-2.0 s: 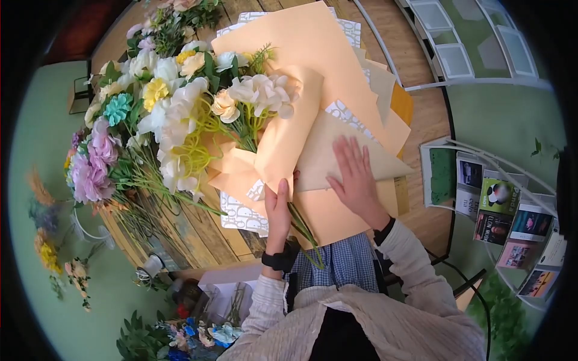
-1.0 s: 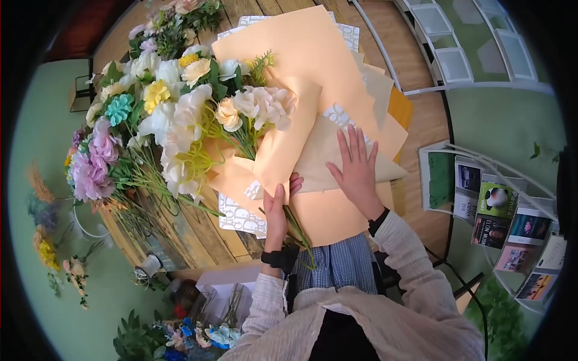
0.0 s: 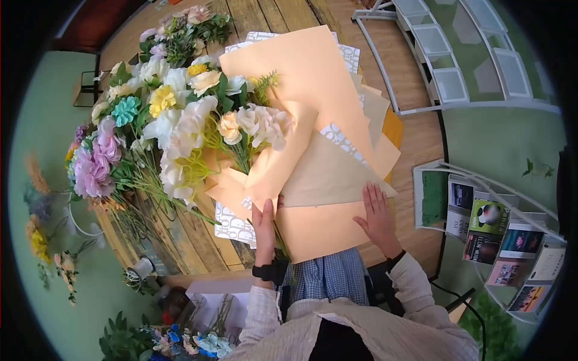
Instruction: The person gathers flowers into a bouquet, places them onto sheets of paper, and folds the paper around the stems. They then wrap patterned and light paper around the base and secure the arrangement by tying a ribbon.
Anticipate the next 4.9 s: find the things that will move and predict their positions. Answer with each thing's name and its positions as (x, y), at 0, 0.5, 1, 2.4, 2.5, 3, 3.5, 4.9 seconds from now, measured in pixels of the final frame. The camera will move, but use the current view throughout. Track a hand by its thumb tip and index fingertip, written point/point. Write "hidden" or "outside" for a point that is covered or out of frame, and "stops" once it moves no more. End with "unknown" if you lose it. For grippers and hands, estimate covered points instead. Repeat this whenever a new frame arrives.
flower bouquet in peach paper: (240, 149) (239, 147) (240, 145) (232, 118) (224, 121) (217, 124) (223, 129) (236, 130)
tan wrapping paper with white patterned side: (327, 177) (329, 175) (333, 184) (244, 180) (244, 182) (250, 176) (257, 180) (260, 188)
left hand: (268, 201)/(269, 191) (266, 202)/(262, 189) (266, 202)/(265, 191) (263, 205)/(291, 202) (249, 206)/(282, 215) (246, 205)/(278, 213) (243, 206)/(274, 205) (251, 205)/(274, 200)
right hand: (355, 217)/(366, 188) (393, 196)/(402, 187) (355, 203)/(347, 196) (264, 216)/(264, 184) (285, 208)/(295, 180) (288, 200)/(288, 193) (299, 188)/(287, 196) (291, 189)/(282, 192)

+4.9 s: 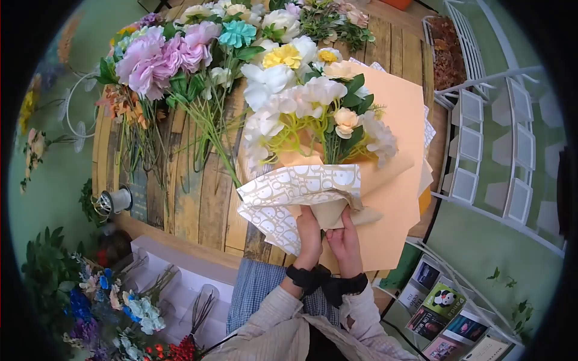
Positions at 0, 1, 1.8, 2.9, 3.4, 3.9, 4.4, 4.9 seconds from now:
tan wrapping paper with white patterned side: (314, 191) (306, 205) (311, 198) (308, 198) (316, 197) (322, 197) (326, 198) (321, 195)
left hand: (300, 202)/(319, 207) (314, 215)/(307, 205) (331, 213)/(327, 204) (287, 202)/(283, 177) (291, 181)/(305, 160) (327, 174)/(319, 156) (315, 203)/(322, 192) (302, 181)/(309, 172)
right hand: (349, 207)/(336, 205) (336, 211)/(331, 202) (330, 212)/(329, 204) (325, 210)/(317, 200) (326, 211)/(318, 204) stops

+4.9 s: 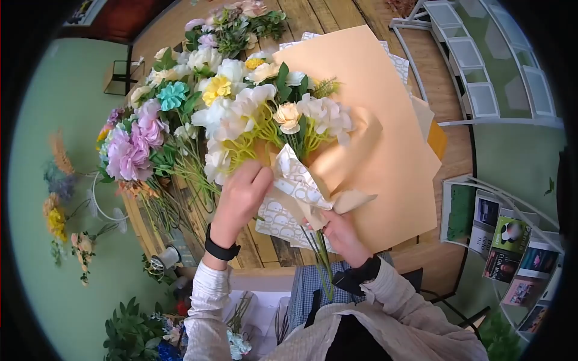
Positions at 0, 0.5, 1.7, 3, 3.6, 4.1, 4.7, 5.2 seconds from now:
flower bouquet in peach paper: (285, 131) (288, 133) (292, 137) (282, 143) (285, 149) (287, 149) (288, 147) (292, 146)
tan wrapping paper with white patterned side: (304, 191) (302, 191) (309, 195) (312, 207) (310, 214) (319, 219) (319, 213) (320, 208)
left hand: (271, 191)/(268, 183) (254, 180)/(259, 172) (266, 163)/(269, 162) (314, 213)/(310, 203) (304, 219)/(306, 211) (313, 218)/(308, 210) (315, 215)/(306, 209) (322, 213)/(312, 206)
right hand: (323, 205)/(316, 198) (326, 206)/(322, 198) (333, 203)/(328, 197) (338, 219)/(337, 207) (335, 215)/(334, 200) (344, 213)/(335, 223) (343, 222)/(342, 210) (334, 212)/(333, 208)

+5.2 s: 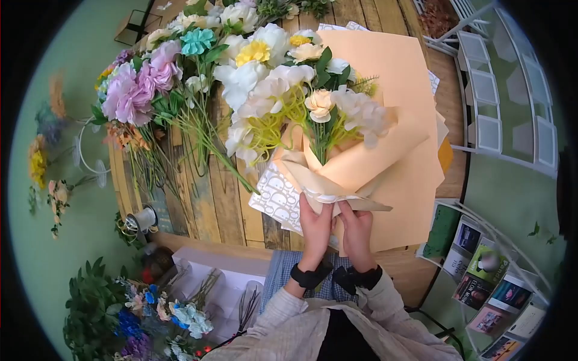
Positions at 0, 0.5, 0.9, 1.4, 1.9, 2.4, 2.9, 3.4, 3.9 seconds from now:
tan wrapping paper with white patterned side: (329, 192) (331, 192) (334, 191) (325, 185) (318, 181) (327, 192) (359, 200) (351, 194) (338, 176)
left hand: (331, 197)/(320, 189) (334, 205)/(337, 209) (336, 204)/(337, 207) (339, 213)/(334, 201) (335, 204)/(336, 204) (329, 203)/(337, 217) (332, 201)/(336, 211) (337, 202)/(342, 208) (338, 206)/(343, 205)
right hand: (343, 199)/(342, 195) (349, 198)/(350, 195) (352, 200)/(358, 199) (333, 198)/(344, 182) (344, 195)/(339, 180) (378, 182)/(365, 178) (388, 197)/(391, 191) (357, 206)/(362, 202) (344, 184)/(355, 178)

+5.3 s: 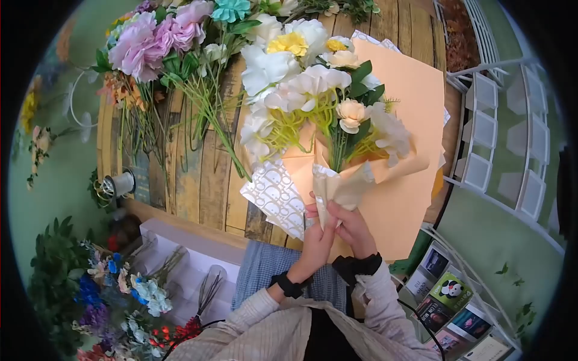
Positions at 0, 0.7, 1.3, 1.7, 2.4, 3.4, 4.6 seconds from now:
flower bouquet in peach paper: (334, 125) (360, 113) (350, 108) (352, 112) (368, 133) (373, 130) (360, 138)
tan wrapping paper with white patterned side: (339, 188) (356, 177) (338, 175) (344, 179) (365, 203) (393, 186) (352, 209)
left hand: (332, 217)/(334, 228) (346, 208)/(345, 205) (336, 199)/(345, 210) (331, 201)/(339, 210) (355, 216)/(349, 212) (357, 222)/(357, 220) (353, 220)/(362, 228)
right hand: (331, 200)/(316, 194) (346, 192)/(330, 186) (390, 181)/(396, 167) (387, 187)/(390, 180) (415, 223)/(418, 219) (325, 176)/(322, 174) (362, 237)/(359, 223)

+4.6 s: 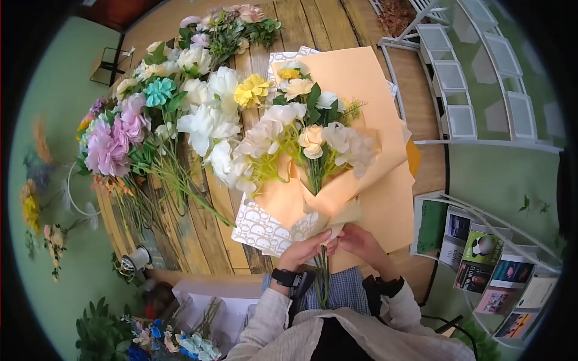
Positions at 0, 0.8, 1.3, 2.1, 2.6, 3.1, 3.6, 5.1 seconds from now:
flower bouquet in peach paper: (307, 153) (312, 153) (310, 152) (310, 152) (304, 150) (254, 106) (67, 198) (60, 235)
tan wrapping paper with white patterned side: (325, 221) (325, 215) (323, 209) (330, 192) (324, 207) (319, 232) (102, 265) (89, 262)
thin pale ribbon: (137, 259) (137, 259) (137, 259) (137, 259) (137, 259) (137, 259) (137, 259) (72, 260)
left hand: (329, 231)/(343, 234) (334, 226)/(342, 235) (330, 221)/(346, 234) (328, 227)/(341, 234) (324, 230)/(340, 244) (305, 276)/(330, 275) (116, 292)/(132, 285) (93, 276)/(107, 273)
right hand: (342, 244)/(337, 231) (358, 227)/(365, 219) (325, 211)/(310, 185) (318, 232)/(305, 215) (388, 238)/(373, 212) (336, 279)/(324, 258) (169, 287)/(164, 269) (71, 236)/(75, 235)

